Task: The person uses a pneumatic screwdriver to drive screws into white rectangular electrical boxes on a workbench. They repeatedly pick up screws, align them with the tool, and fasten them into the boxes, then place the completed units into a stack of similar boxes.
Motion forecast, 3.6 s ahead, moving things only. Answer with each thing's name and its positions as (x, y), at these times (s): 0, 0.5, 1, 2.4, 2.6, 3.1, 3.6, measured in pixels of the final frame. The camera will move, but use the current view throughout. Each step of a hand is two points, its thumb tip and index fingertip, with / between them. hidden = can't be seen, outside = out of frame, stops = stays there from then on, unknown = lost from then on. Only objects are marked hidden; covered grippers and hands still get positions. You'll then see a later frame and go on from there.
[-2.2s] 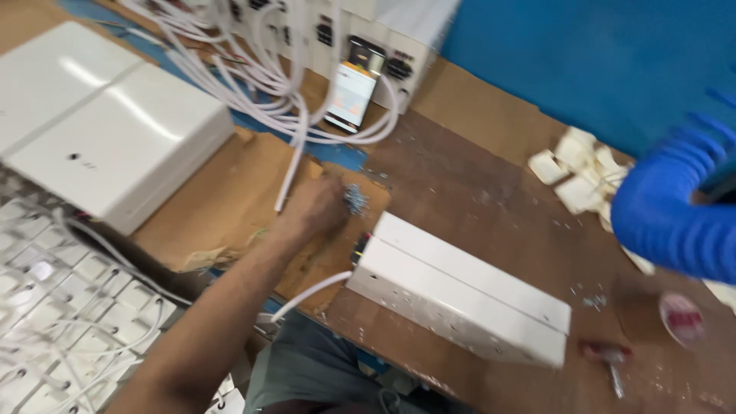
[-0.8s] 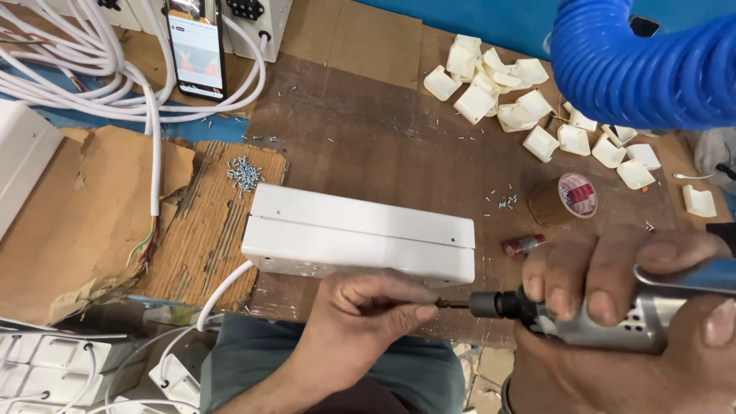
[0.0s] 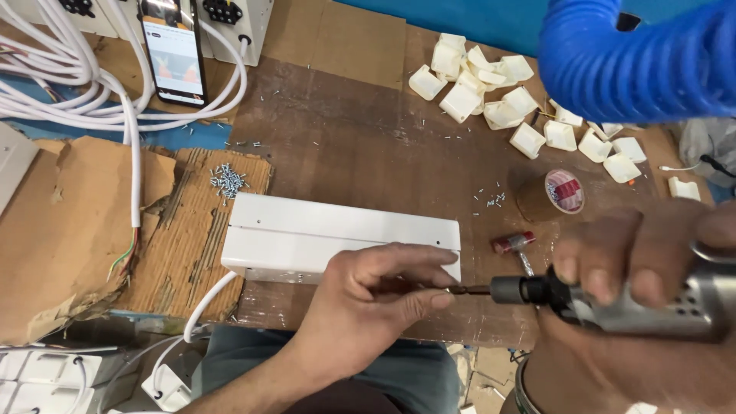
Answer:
silver pneumatic screwdriver: (638, 301) (579, 132) (529, 126) (550, 151) (546, 165) (568, 216) (555, 231)
white electrical box with cable: (342, 239) (348, 235) (347, 235) (346, 224) (332, 241) stops
blue coiled air hose: (627, 67) (480, 26) (437, 6) (426, 16) (501, 7) (526, 46) (540, 69)
small silver screw: (449, 290) (445, 232) hidden hidden hidden hidden hidden
left hand: (445, 302)/(450, 271) (431, 236)/(446, 186) (449, 240)/(437, 202) (437, 240)/(440, 177) (297, 179)/(284, 128) (225, 200)/(217, 202) (188, 203)/(183, 203)
right hand: (725, 303)/(696, 254) (500, 136)/(501, 130) (451, 173)/(457, 138) (458, 174)/(477, 143) (470, 161)/(491, 142) (584, 182)/(584, 199) (603, 212)/(585, 228)

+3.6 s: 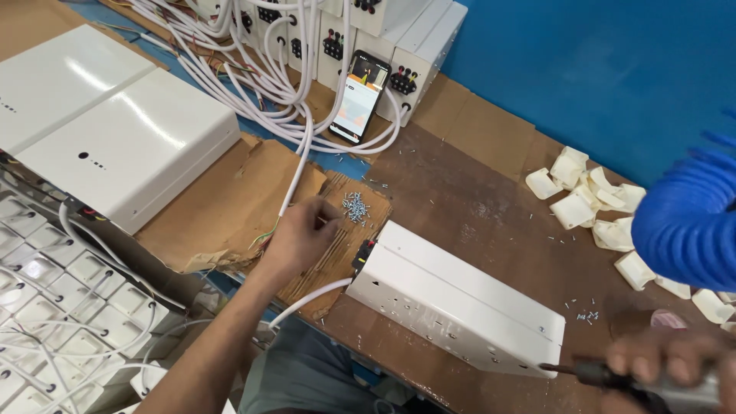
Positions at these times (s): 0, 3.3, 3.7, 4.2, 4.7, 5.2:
silver pneumatic screwdriver: (667, 380) (599, 291) (628, 324) (644, 364) (630, 357) (620, 353)
blue coiled air hose: (684, 219) (616, 168) (692, 194) (708, 214) (708, 189) (687, 197)
small silver screw: (340, 217) hidden (420, 381) (431, 371) stops
left hand: (337, 222)/(331, 220) (385, 391)/(393, 406) (411, 386)/(413, 382) (423, 374)/(433, 367) (416, 371)/(425, 368) (416, 368)/(424, 373)
right hand: (732, 382)/(707, 391) (559, 295)/(554, 270) (578, 306)/(590, 282) (572, 333)/(600, 305) (560, 328)/(587, 301) (552, 329)/(575, 297)

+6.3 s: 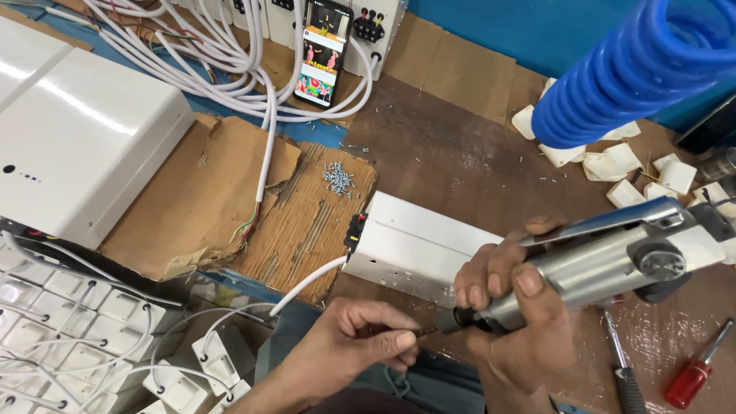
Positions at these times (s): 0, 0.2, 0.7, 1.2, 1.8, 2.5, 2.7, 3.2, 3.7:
silver pneumatic screwdriver: (592, 270) (592, 258) (618, 200) (559, 127) (511, 113) (509, 129) (505, 132) (500, 134) (488, 136)
blue coiled air hose: (627, 75) (627, 70) (616, 36) (574, 15) (484, 1) (504, 10) (496, 16) (498, 16) (491, 13)
small silver screw: (415, 334) (414, 328) (420, 273) (398, 213) (378, 202) (381, 202) stops
left hand: (405, 338)/(416, 338) (414, 340)/(413, 316) (419, 287)/(382, 209) (426, 237)/(388, 194) (414, 225)/(381, 196) (400, 216)/(385, 203) (398, 215)/(387, 197) (397, 213)/(388, 197) (401, 213)/(380, 207)
right hand: (524, 275)/(531, 233) (531, 262)/(533, 221) (551, 192)/(562, 167) (486, 121)/(515, 87) (439, 118)/(460, 86) (418, 143)/(440, 114) (412, 146)/(436, 114) (411, 150)/(437, 119) (398, 158)/(424, 126)

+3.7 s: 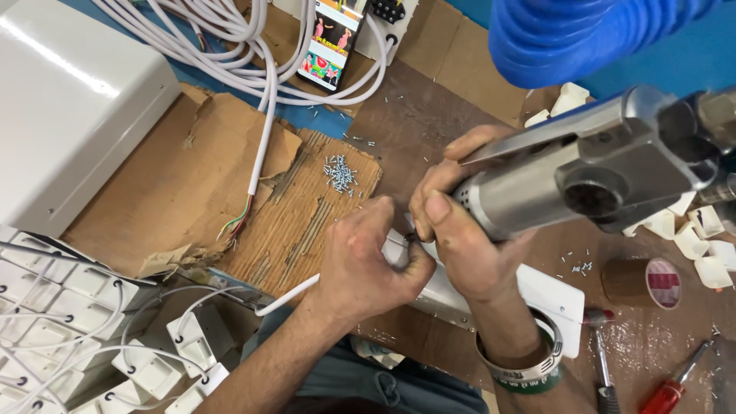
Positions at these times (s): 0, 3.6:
white electrical box with cable: (462, 283) (250, 350)
left hand: (416, 242)/(394, 234) (171, 373)/(217, 364)
right hand: (431, 194)/(465, 158) outside

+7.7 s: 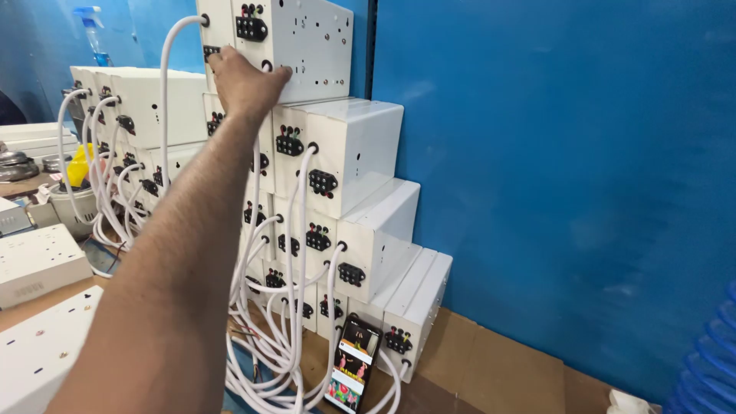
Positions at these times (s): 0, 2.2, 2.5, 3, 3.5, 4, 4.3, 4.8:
white electrical box with cable: (293, 48) outside outside outside outside outside outside outside

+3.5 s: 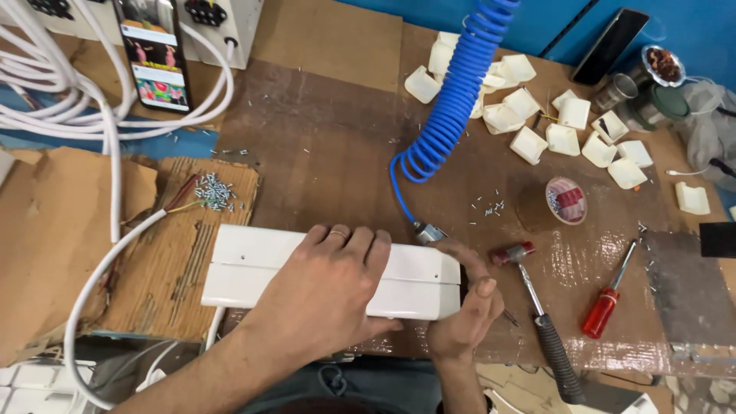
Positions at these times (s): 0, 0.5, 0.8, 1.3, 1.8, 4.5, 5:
silver pneumatic screwdriver: (432, 236) (432, 236) (432, 236) (432, 236) (501, 242) (428, 209) hidden
white electrical box with cable: (333, 274) (335, 266) (358, 267) stops
blue coiled air hose: (458, 103) (458, 103) (458, 103) (458, 103) (473, 40) (402, 72) hidden
left hand: (390, 329)/(378, 237) (388, 308)/(373, 222) (349, 294)/(331, 216) (200, 220)/(189, 218) (197, 219)/(202, 221) (137, 308)/(142, 292) (193, 226)/(182, 231)
right hand: (492, 279)/(443, 247) (485, 267)/(453, 245) (482, 243)/(468, 237) unknown

